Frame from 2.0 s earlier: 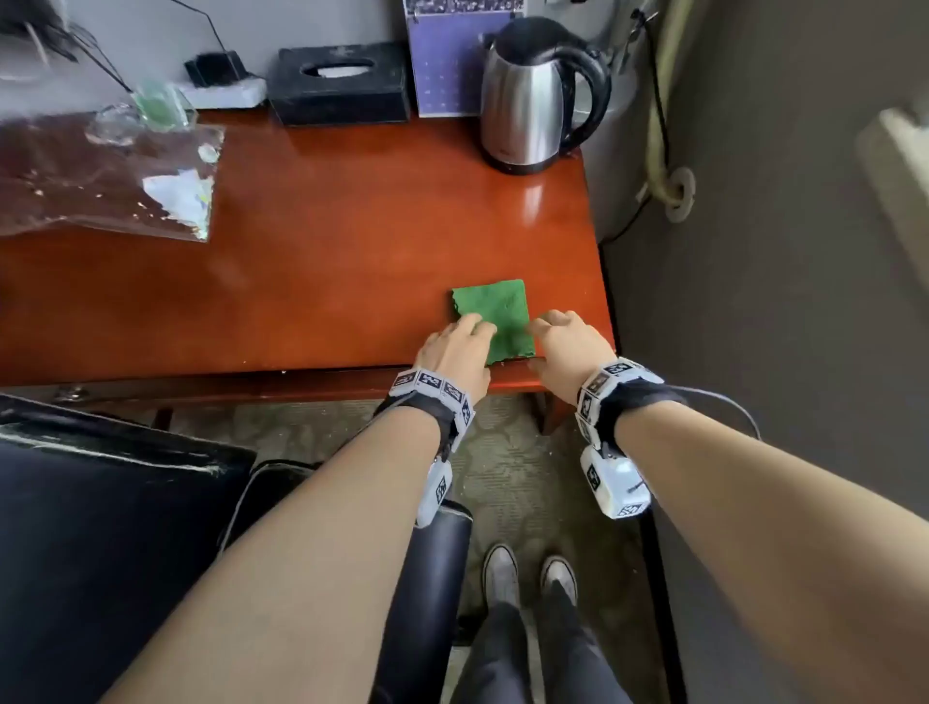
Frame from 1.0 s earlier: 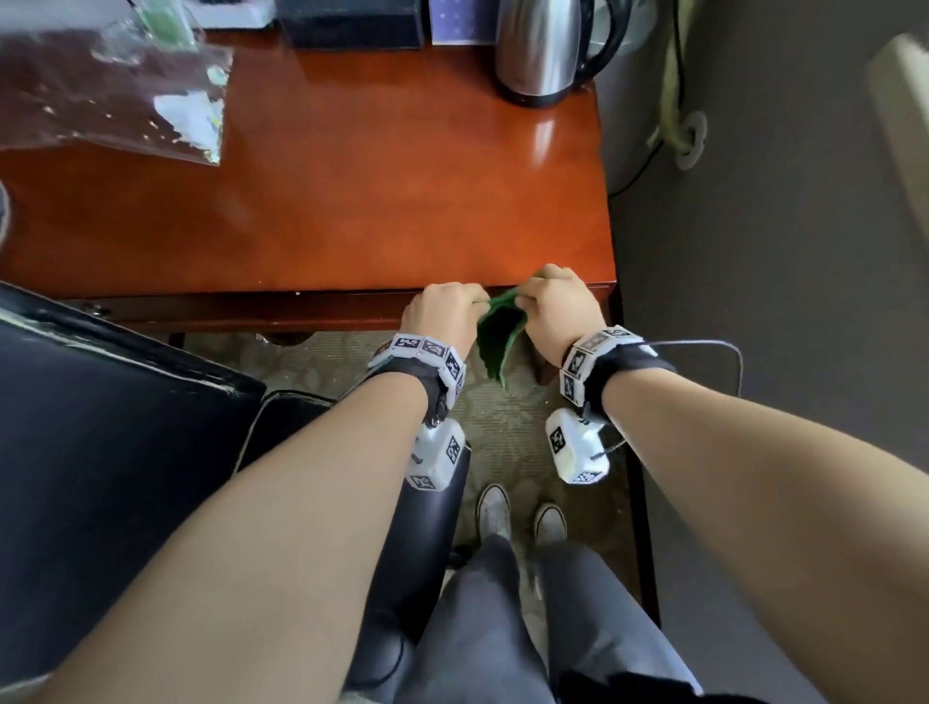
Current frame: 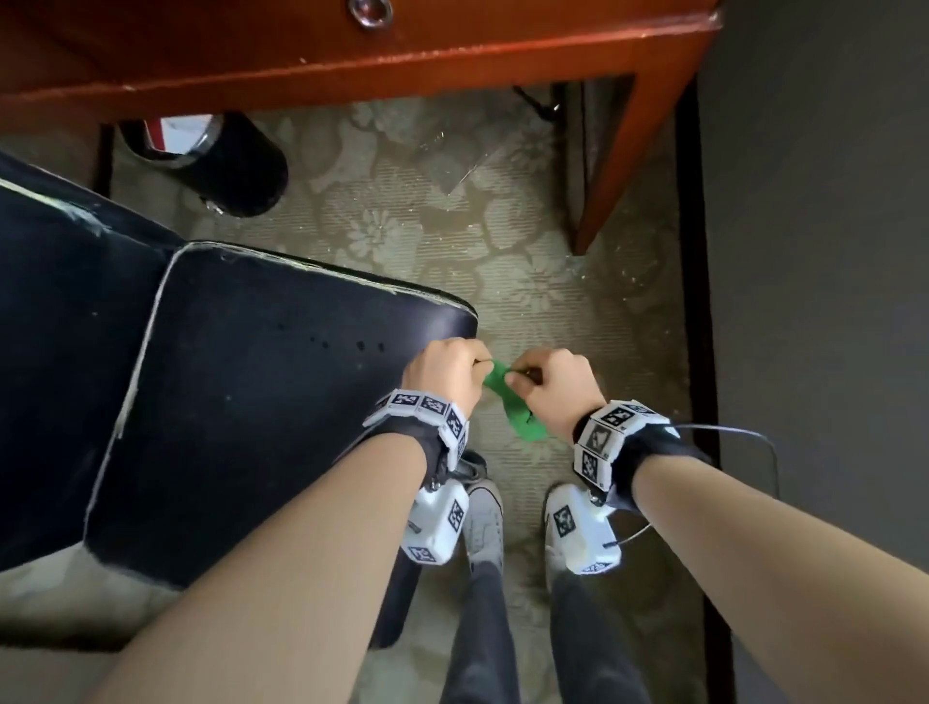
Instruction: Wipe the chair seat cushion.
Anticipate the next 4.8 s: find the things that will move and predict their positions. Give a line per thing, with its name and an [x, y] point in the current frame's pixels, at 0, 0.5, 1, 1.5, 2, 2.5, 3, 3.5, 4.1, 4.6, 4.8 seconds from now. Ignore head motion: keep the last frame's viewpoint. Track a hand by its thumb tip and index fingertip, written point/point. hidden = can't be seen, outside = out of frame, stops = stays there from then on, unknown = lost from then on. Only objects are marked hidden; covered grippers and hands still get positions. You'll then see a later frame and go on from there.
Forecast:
green rag: [514, 402] [484, 341] [479, 332] [473, 321] [478, 336] [470, 331] [466, 325] [440, 304] [428, 296] [463, 327] [446, 323]
left hand: [488, 362]/[492, 363] [444, 374]/[430, 315] [441, 366]/[429, 310] [440, 363]/[426, 307] [439, 363]/[430, 304] [434, 356]/[401, 306] [438, 363]/[406, 313] [432, 363]/[407, 312] [427, 363]/[407, 308] [407, 352]/[367, 300] [409, 351]/[369, 301]
right hand: [510, 377]/[511, 379] [494, 322]/[492, 318] [484, 322]/[474, 315] [478, 316]/[466, 307] [484, 310]/[477, 306] [463, 316]/[466, 301] [460, 307]/[461, 303] [441, 300]/[443, 297] [437, 304]/[437, 299] [450, 297]/[453, 293] [441, 301]/[440, 301]

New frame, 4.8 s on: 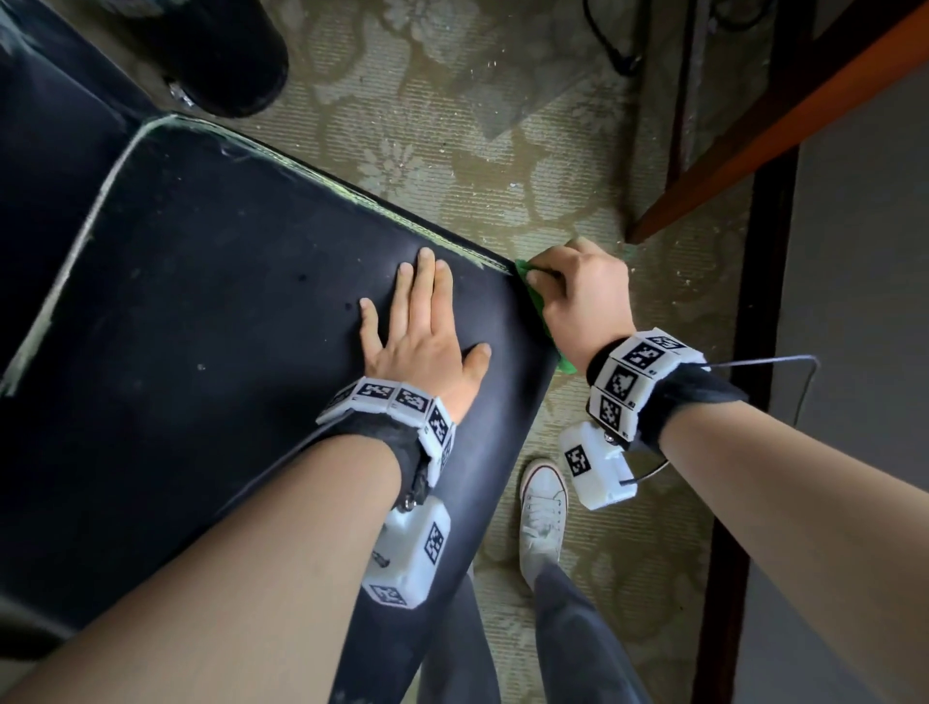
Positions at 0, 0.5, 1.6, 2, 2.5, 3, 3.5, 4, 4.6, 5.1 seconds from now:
green rag: [540, 308] [525, 293] [522, 297] [459, 259] [461, 270] [440, 239] [438, 233] [421, 218] [423, 232] [411, 218]
left hand: [482, 339]/[436, 258] [482, 343]/[438, 259] [462, 346]/[440, 258] [423, 324]/[385, 239] [430, 336]/[396, 246] [432, 340]/[380, 242] [432, 343]/[385, 247] [432, 343]/[385, 246] [435, 348]/[390, 250] [438, 351]/[391, 253]
right hand: [534, 275]/[530, 276] [532, 289]/[526, 286] [525, 286]/[516, 287] [475, 262]/[466, 265] [482, 271]/[472, 276] [463, 261]/[457, 266] [466, 270]/[455, 272] [453, 256]/[442, 262] [441, 254]/[434, 259] [430, 245]/[429, 248]

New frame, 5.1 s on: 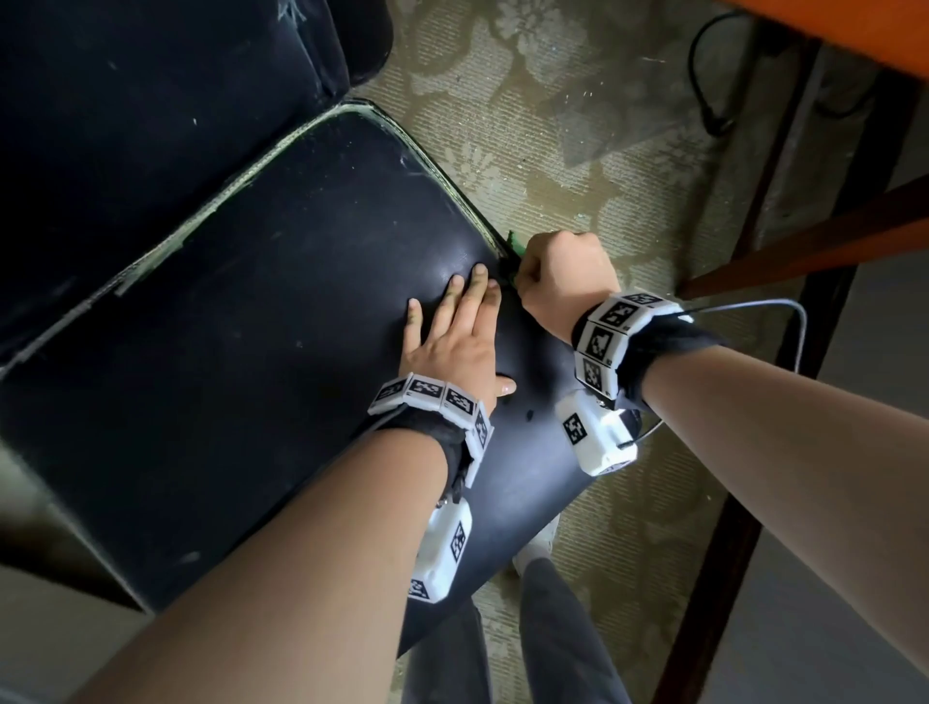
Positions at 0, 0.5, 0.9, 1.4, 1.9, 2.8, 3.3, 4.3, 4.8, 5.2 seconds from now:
green rag: [515, 247] [522, 261] hidden hidden hidden hidden hidden [428, 167] [445, 163] [435, 146]
left hand: [510, 378]/[490, 276] [511, 394]/[493, 280] [511, 358]/[449, 231] [510, 363]/[450, 233] [512, 362]/[451, 232] [475, 319]/[424, 192] [477, 325]/[431, 198] [466, 313]/[405, 195] [456, 274]/[412, 169] [456, 275]/[415, 170]
right hand: [527, 276]/[523, 278] [538, 302]/[538, 304] [518, 266]/[512, 269] [508, 263]/[509, 269] [504, 261]/[508, 264] [482, 212]/[476, 215] [490, 217]/[487, 222] [440, 165]/[435, 159] [455, 161]/[447, 159] [450, 146]/[444, 153]

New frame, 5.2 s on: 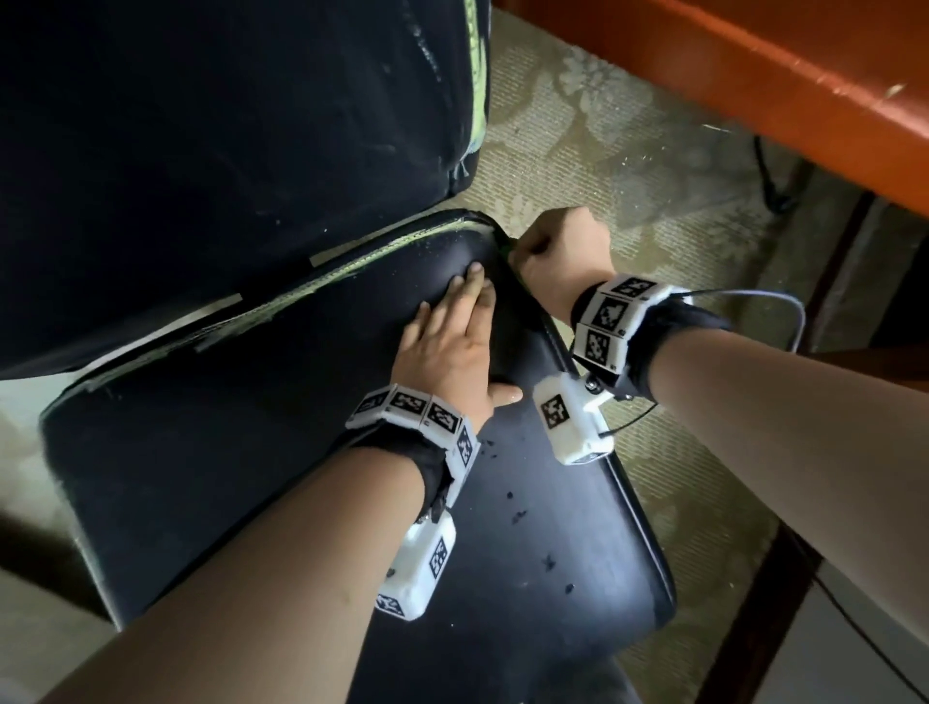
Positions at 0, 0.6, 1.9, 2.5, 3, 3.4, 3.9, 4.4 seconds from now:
green rag: [509, 248] [505, 232] hidden hidden [550, 255] [504, 263] [485, 271] [476, 230]
left hand: [518, 386]/[488, 275] [459, 378]/[430, 270] [460, 386]/[451, 270] [463, 391]/[453, 270] [415, 393]/[386, 299] [392, 403]/[384, 314] [377, 411]/[381, 320] [394, 367]/[400, 283]
right hand: [524, 250]/[517, 255] [513, 233]/[514, 236] [441, 207]/[437, 212] [477, 221]/[469, 213] [601, 183]/[606, 184] [521, 199]/[514, 204] [488, 248]/[490, 235] [465, 197]/[478, 195]

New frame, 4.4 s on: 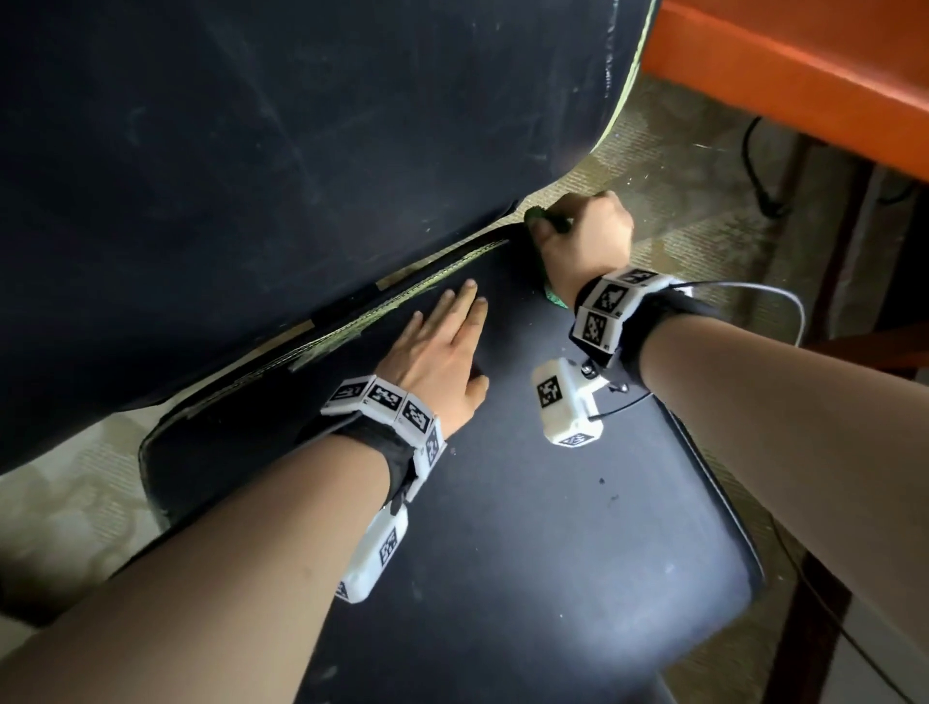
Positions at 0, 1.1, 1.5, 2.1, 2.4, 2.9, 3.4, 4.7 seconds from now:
green rag: [547, 240] [573, 251] [567, 228] [583, 256] [578, 251] [566, 253] [585, 246] [570, 262]
left hand: [481, 370]/[481, 293] [489, 376]/[483, 296] [490, 392]/[480, 309] [491, 392]/[481, 310] [494, 394]/[482, 310] [499, 401]/[480, 309] [499, 402]/[481, 307] [430, 412]/[430, 333]
right hand: [540, 210]/[546, 209] [489, 265]/[497, 264] [529, 304]/[518, 261] [509, 272]/[506, 239] [525, 302]/[500, 251] [540, 323]/[490, 290] [528, 283]/[497, 246] [484, 287]/[471, 248]

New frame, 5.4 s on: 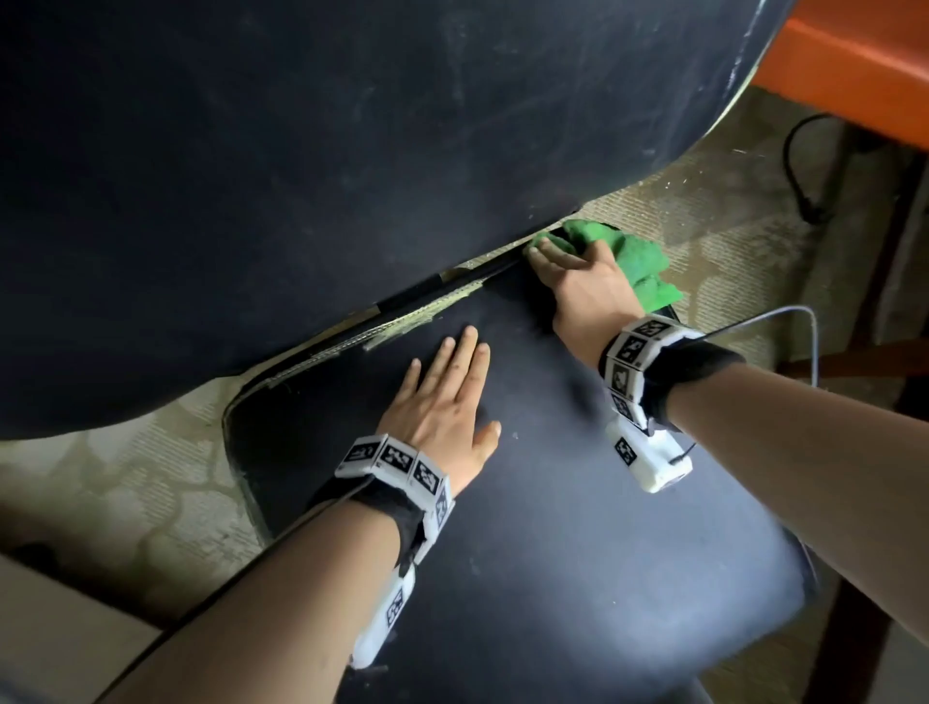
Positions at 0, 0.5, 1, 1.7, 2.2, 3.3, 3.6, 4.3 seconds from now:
green rag: [624, 261] [601, 283] [586, 285] [627, 273] [625, 262] [586, 291] [529, 321] [573, 299]
left hand: [495, 416]/[482, 335] [483, 415]/[483, 342] [479, 418]/[475, 341] [479, 419]/[479, 341] [434, 434]/[427, 354] [430, 426]/[408, 355] [417, 424]/[401, 356] [418, 422]/[402, 357]
right hand: [559, 300]/[529, 242] [498, 312]/[490, 272] [495, 307]/[472, 271] [558, 290]/[539, 235] [569, 283]/[550, 237] [519, 311]/[489, 261] [442, 357]/[404, 314] [499, 308]/[485, 279]

